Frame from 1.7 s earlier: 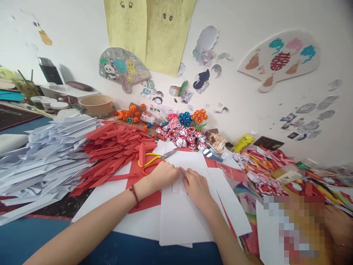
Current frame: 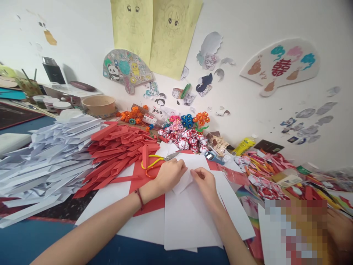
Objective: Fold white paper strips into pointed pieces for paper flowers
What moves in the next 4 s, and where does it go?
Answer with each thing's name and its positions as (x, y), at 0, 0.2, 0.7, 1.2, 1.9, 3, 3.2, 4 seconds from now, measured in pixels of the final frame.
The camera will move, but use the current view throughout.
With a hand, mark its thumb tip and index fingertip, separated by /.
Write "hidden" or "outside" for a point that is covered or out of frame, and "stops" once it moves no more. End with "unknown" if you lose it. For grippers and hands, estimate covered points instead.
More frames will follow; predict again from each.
small folded white paper piece: (183, 181) (192, 170) (183, 169) (186, 183) (185, 187) (194, 176) (195, 175) (193, 178)
left hand: (186, 168)/(182, 169) (188, 168)/(185, 167) (180, 159)/(177, 163) (182, 170)/(179, 172) (182, 170)/(180, 173) (188, 163)/(187, 170) (190, 160)/(189, 168) (194, 168)/(188, 169)
right hand: (193, 170)/(194, 175) (203, 166)/(203, 171) (188, 173)/(190, 183) (189, 176)/(194, 183) (189, 174)/(194, 182) (195, 170)/(195, 176) (197, 169)/(200, 178) (193, 172)/(201, 184)

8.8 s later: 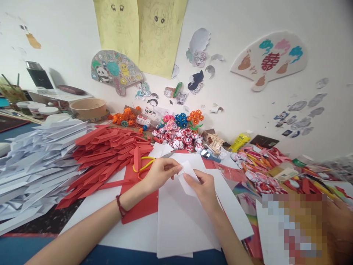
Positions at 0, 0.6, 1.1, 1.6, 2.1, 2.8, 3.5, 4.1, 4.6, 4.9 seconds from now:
small folded white paper piece: (188, 179) (187, 179) (189, 178) (188, 179) (188, 179) (191, 180) (191, 179) (187, 188) stops
right hand: (186, 175)/(189, 184) (185, 174)/(190, 182) (187, 173)/(196, 183) (186, 175)/(196, 184) (186, 175)/(198, 184) (188, 174)/(196, 183) (189, 173)/(199, 183) (187, 174)/(190, 182) (186, 174)/(185, 178) (185, 174)/(186, 181)

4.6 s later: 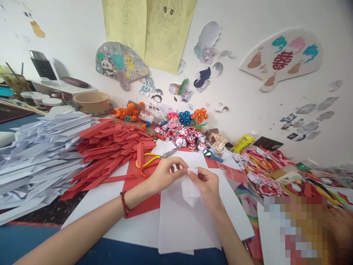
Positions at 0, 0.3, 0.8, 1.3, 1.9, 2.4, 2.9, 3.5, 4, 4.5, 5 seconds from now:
small folded white paper piece: (190, 187) (189, 188) (190, 187) (189, 187) (187, 188) (189, 188) (188, 187) (193, 183) (185, 176) (184, 166) (195, 169)
left hand: (187, 170)/(188, 171) (186, 169)/(187, 172) (188, 169)/(188, 171) (187, 169)/(187, 172) (184, 171)/(184, 174) (185, 173)/(184, 177) (184, 173)/(184, 177) (184, 170)/(185, 173) (179, 162)/(179, 165) (177, 159)/(176, 161) (181, 169)/(181, 170)
right hand: (190, 172)/(189, 177) (189, 173)/(190, 180) (190, 172)/(192, 179) (189, 172)/(195, 182) (187, 173)/(187, 177) (189, 173)/(189, 178) (189, 172)/(189, 176) (194, 169)/(197, 175) (188, 170)/(187, 173) (187, 173)/(183, 172) (184, 174)/(183, 173)

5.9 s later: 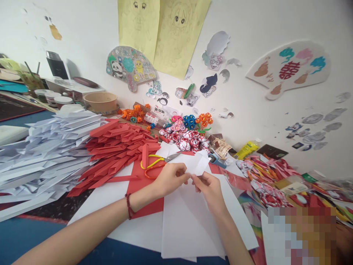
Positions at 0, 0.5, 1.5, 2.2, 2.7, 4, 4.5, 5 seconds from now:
left hand: (191, 175)/(185, 180) (193, 178)/(187, 184) (187, 177)/(187, 180) (188, 171)/(193, 171) (191, 175)/(191, 175) (192, 174)/(190, 165) (192, 172)/(187, 176) (193, 171)/(187, 176)
right hand: (193, 175)/(193, 180) (200, 172)/(198, 183) (197, 173)/(196, 179) (197, 174)/(195, 178) (196, 175)/(196, 182) stops

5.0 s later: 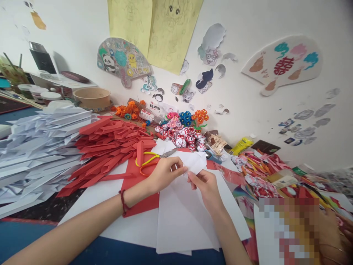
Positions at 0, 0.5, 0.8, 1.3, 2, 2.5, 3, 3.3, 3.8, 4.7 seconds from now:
left hand: (188, 168)/(182, 172) (188, 167)/(183, 172) (189, 169)/(183, 174) (191, 170)/(183, 174) (191, 170)/(182, 175) (193, 173)/(187, 176) (193, 174)/(187, 180) (192, 174)/(187, 180) (191, 172)/(187, 180) (186, 168)/(183, 174)

